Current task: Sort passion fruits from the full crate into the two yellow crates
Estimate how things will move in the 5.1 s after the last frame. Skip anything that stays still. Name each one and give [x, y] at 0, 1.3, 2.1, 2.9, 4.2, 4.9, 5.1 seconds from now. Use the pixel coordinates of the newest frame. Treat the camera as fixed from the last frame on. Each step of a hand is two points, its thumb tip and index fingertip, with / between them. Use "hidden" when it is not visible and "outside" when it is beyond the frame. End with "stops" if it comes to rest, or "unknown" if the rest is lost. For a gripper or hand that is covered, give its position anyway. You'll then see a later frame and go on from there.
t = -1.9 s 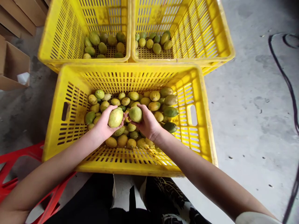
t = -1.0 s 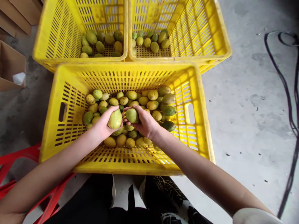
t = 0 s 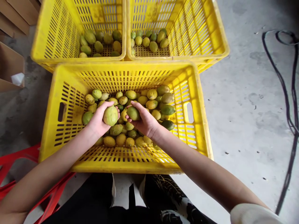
large pale green passion fruit: [111, 116] [114, 116] hidden [115, 118] stops
left hand: [114, 102]/[112, 103] [113, 108]/[119, 108] unknown
right hand: [131, 101]/[130, 105] [130, 104]/[129, 107] [130, 101]/[130, 104] [128, 102]/[132, 104] [130, 104]/[129, 108] [127, 106]/[128, 109] [127, 105]/[126, 109]

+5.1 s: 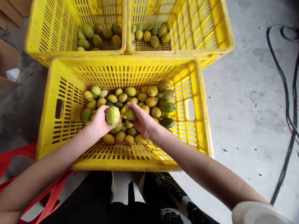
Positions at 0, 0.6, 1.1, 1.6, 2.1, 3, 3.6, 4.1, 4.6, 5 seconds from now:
large pale green passion fruit: [113, 116] [113, 118] [114, 119] [114, 118] [115, 117] [116, 117] [109, 109] [111, 108] [89, 47] [101, 35]
dark green passion fruit: [131, 114] [130, 115] [132, 115] [132, 115] [132, 114] [135, 116] [128, 115] [131, 106] [142, 49] [135, 41]
left hand: [111, 107]/[116, 106] [116, 107]/[117, 108] [119, 107]/[118, 110] [118, 106]/[119, 109] [119, 105]/[120, 108] [122, 106]/[122, 109] [108, 99]/[114, 101] [114, 98]/[112, 98] [100, 59]/[92, 36] [108, 47]/[101, 25]
right hand: [127, 103]/[126, 106] [124, 105]/[124, 107] [133, 108]/[130, 107] [128, 104]/[128, 107] [131, 105]/[128, 107] [133, 104]/[131, 107] [128, 108]/[128, 108] [127, 100]/[129, 98] [133, 57]/[136, 38] [132, 49]/[131, 29]

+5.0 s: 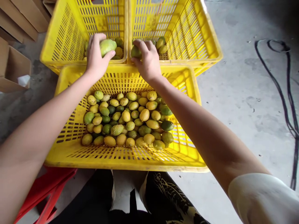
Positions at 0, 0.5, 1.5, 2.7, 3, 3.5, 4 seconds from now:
large pale green passion fruit: [107, 47] [115, 50] hidden hidden hidden hidden hidden
left hand: [112, 57]/[108, 39] [121, 52]/[119, 48] [131, 69]/[126, 59] [131, 79]/[127, 59] [128, 86]/[126, 64] [118, 95]/[122, 78] [117, 111]/[118, 101]
right hand: [133, 58]/[133, 43] [133, 53]/[133, 49] [129, 57]/[131, 65] [132, 82]/[130, 67] [135, 92]/[127, 77] [134, 97]/[129, 92] [132, 100]/[130, 91]

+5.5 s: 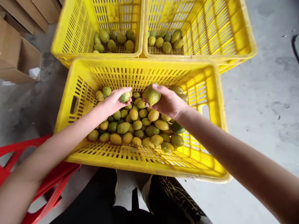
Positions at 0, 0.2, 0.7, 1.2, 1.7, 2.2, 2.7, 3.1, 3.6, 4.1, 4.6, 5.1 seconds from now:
small green and pale yellow passion fruit: [124, 97] [129, 102] [123, 102] [125, 103] [125, 107] [125, 109] [127, 109] [123, 104] [128, 107] [126, 107] [126, 109] [123, 106]
large yellow-green passion fruit: [153, 95] [157, 107] [153, 107] [153, 107] [155, 108] [150, 106] [155, 107] [157, 108] [157, 108] [153, 110] [152, 111] [153, 108]
left hand: [132, 88]/[129, 92] [139, 97]/[137, 98] [128, 91]/[125, 95] [127, 91]/[128, 96] [131, 98]/[127, 101] [128, 99]/[129, 101] [134, 100]/[135, 106] [131, 94]/[129, 98] [131, 98]/[136, 103] [132, 100]/[131, 101] [131, 99]/[131, 101] [127, 99]/[127, 101]
right hand: [149, 83]/[147, 89] [154, 89]/[150, 100] [148, 94]/[145, 98] [151, 92]/[148, 99] [153, 98]/[148, 102] [146, 98]/[146, 101] [154, 98]/[147, 97] [149, 98]/[151, 99] [154, 95]/[150, 100] [149, 99]/[150, 101] [147, 98]/[149, 100] [154, 99]/[146, 100]

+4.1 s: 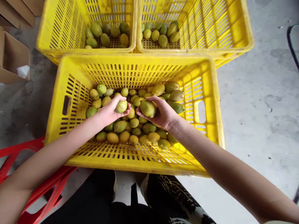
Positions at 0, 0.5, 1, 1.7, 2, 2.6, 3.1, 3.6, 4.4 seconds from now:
small green and pale yellow passion fruit: [121, 106] [121, 108] [117, 106] [119, 107] [119, 107] [120, 109] [121, 111] [121, 111] [123, 116]
large yellow-green passion fruit: [148, 108] [147, 109] [148, 106] [150, 107] [148, 110] [143, 112] [143, 113] [142, 114] [142, 115]
left hand: [127, 99]/[125, 100] [126, 98]/[126, 100] [122, 98]/[121, 100] [121, 100]/[123, 102] [120, 100]/[122, 101] [118, 102]/[118, 101] [127, 104]/[124, 103] [123, 103]/[123, 107] [129, 110]/[129, 110]
right hand: [144, 98]/[145, 100] [142, 97]/[143, 98] [149, 97]/[141, 98] [149, 94]/[146, 101] [144, 99]/[143, 101] [143, 103]/[140, 104] [142, 104]/[141, 105] [140, 105]/[139, 105] [140, 107]/[138, 107]

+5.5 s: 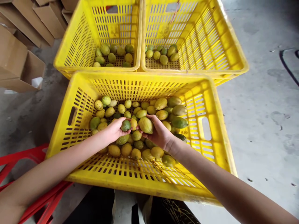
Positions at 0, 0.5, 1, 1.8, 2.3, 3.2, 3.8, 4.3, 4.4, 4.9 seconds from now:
small green and pale yellow passion fruit: [126, 126] [125, 126] [125, 128] [125, 125] [126, 119] [124, 122] [126, 123] [128, 125] [128, 125] [125, 124]
large yellow-green passion fruit: [146, 125] [146, 127] [146, 127] [144, 128] [145, 123] [145, 125] [143, 127] [145, 126] [143, 126] [143, 119]
left hand: [127, 118]/[130, 120] [130, 119]/[129, 120] [129, 120]/[131, 121] [129, 119]/[128, 120] [128, 111]/[132, 115] [132, 115]/[130, 115] [132, 114]/[132, 121] [133, 119]/[135, 121] [132, 117]/[133, 120] [127, 117]/[130, 120]
right hand: [145, 116]/[139, 120] [144, 117]/[140, 121] [143, 118]/[139, 120] [141, 120]/[139, 123] [146, 114]/[139, 117] [143, 117]/[140, 119] [139, 117]/[137, 119] [143, 115]/[139, 119] [140, 116]/[138, 119] [142, 111]/[142, 116]

